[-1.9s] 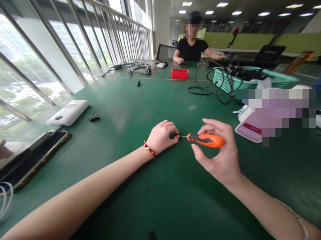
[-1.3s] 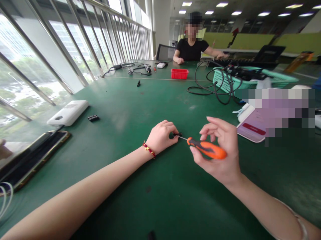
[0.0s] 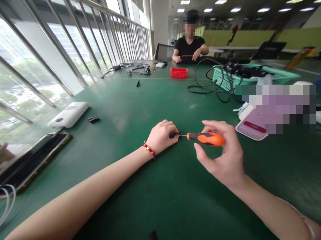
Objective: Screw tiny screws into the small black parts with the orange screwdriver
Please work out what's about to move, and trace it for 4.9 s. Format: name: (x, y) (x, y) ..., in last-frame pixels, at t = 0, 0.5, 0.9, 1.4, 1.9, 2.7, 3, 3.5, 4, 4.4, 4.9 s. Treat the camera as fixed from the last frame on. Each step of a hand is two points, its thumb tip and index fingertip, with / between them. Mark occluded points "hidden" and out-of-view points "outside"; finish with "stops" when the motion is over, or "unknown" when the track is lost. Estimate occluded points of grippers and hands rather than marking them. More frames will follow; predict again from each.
orange and black screwdriver: (202, 138) (204, 137) (204, 147) (204, 148) (204, 147) (204, 146) (202, 140) (204, 145) (203, 148) (207, 139) (202, 136)
left hand: (177, 136)/(177, 136) (177, 136)/(177, 136) (177, 136)/(177, 136) (177, 136)/(177, 136) (177, 136)/(177, 136) (176, 136)/(177, 136) (176, 136)/(176, 136) (176, 136)/(176, 136) (176, 135)/(176, 135) (173, 132)/(173, 132) (174, 131)/(173, 131)
right hand: (196, 146)/(202, 127) (195, 144)/(207, 120) (196, 144)/(197, 133) (192, 146)/(194, 138) (192, 146)/(193, 135) (193, 144)/(199, 126) (195, 144)/(204, 120) (195, 145)/(204, 121) (194, 146)/(194, 131) (201, 136)/(198, 135) (197, 135)/(195, 135)

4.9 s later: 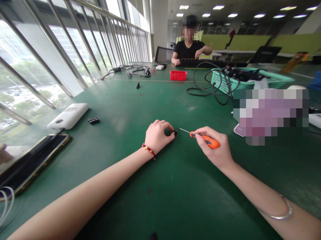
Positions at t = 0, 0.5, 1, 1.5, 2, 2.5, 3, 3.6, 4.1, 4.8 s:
orange and black screwdriver: (201, 137) (200, 137) (200, 137) (199, 137) (198, 138) (198, 138) (198, 138) (198, 138) (227, 125) (217, 134)
small black plastic part: (173, 133) (173, 131) (170, 134) (133, 130) (111, 129) (112, 128) (111, 128) (123, 128) (183, 138) (182, 138)
left hand: (174, 133)/(173, 133) (175, 133)/(174, 133) (170, 137)/(171, 137) (135, 132)/(133, 133) (109, 127)/(104, 126) (112, 128)/(108, 128) (110, 130)/(107, 129) (124, 130)/(121, 130) (183, 140)/(183, 139) (182, 140)/(182, 139)
right hand: (196, 136)/(194, 137) (195, 137)/(193, 137) (195, 137)/(193, 136) (194, 138)/(191, 137) (193, 139)/(191, 138) (193, 140)/(190, 138) (192, 140)/(190, 138) (193, 140)/(190, 138) (219, 124)/(216, 123) (209, 131)/(209, 135)

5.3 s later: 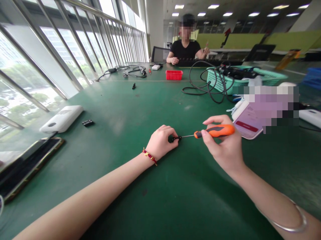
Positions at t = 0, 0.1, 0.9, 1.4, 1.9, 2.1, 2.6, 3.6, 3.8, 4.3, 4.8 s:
orange and black screwdriver: (209, 133) (206, 128) (204, 141) (204, 139) (203, 134) (205, 141) stops
right hand: (201, 132)/(206, 127) (202, 133)/(209, 122) (194, 137)/(197, 127) (195, 137)/(199, 125) (196, 137)/(202, 121) (195, 136)/(208, 116) (194, 138)/(204, 115) (194, 138)/(205, 117) (195, 138)/(197, 128) (195, 137)/(198, 126) (197, 136)/(198, 130)

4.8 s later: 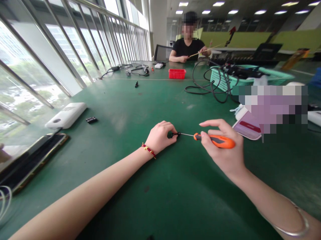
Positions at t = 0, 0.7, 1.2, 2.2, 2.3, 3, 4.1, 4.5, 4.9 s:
orange and black screwdriver: (209, 139) (208, 139) (206, 133) (206, 130) (208, 141) (205, 144) (199, 138) (201, 147) (200, 148)
right hand: (201, 134)/(201, 129) (198, 135)/(200, 126) (200, 135)/(206, 121) (200, 136)/(209, 116) (200, 135)/(206, 121) (197, 141)/(200, 146) (193, 144)/(198, 125) (191, 145)/(192, 135) (189, 148)/(194, 129)

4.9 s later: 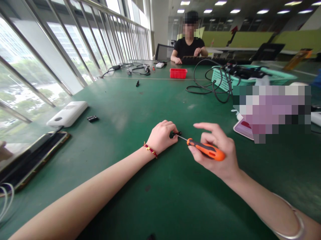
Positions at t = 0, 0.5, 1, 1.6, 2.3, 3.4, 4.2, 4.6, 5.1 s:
orange and black screwdriver: (202, 147) (202, 146) (203, 146) (199, 138) (199, 147) (199, 149) stops
right hand: (190, 147)/(196, 128) (189, 146)/(193, 130) (193, 143)/(195, 131) (193, 144)/(201, 122) (189, 146)/(191, 133) (188, 149)/(194, 128) (189, 149)/(197, 125) (190, 150)/(204, 121) (189, 150)/(197, 125)

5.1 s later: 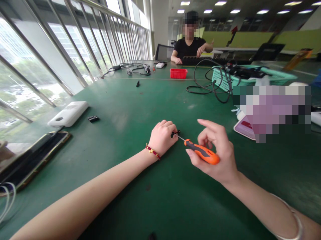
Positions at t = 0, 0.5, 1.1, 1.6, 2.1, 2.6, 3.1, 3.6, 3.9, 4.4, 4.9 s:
orange and black screwdriver: (199, 149) (200, 148) (209, 141) (207, 140) (207, 139) (207, 140) (208, 141) (208, 141) (207, 137) (206, 134) (205, 136)
right hand: (189, 150)/(197, 125) (191, 148)/(191, 142) (203, 138)/(201, 143) (200, 137)/(200, 138) (198, 135)/(199, 129) (200, 134)/(200, 136) (203, 135)/(202, 140) (203, 135)/(202, 140) (200, 136)/(202, 131) (201, 136)/(201, 131) (200, 138)/(200, 137)

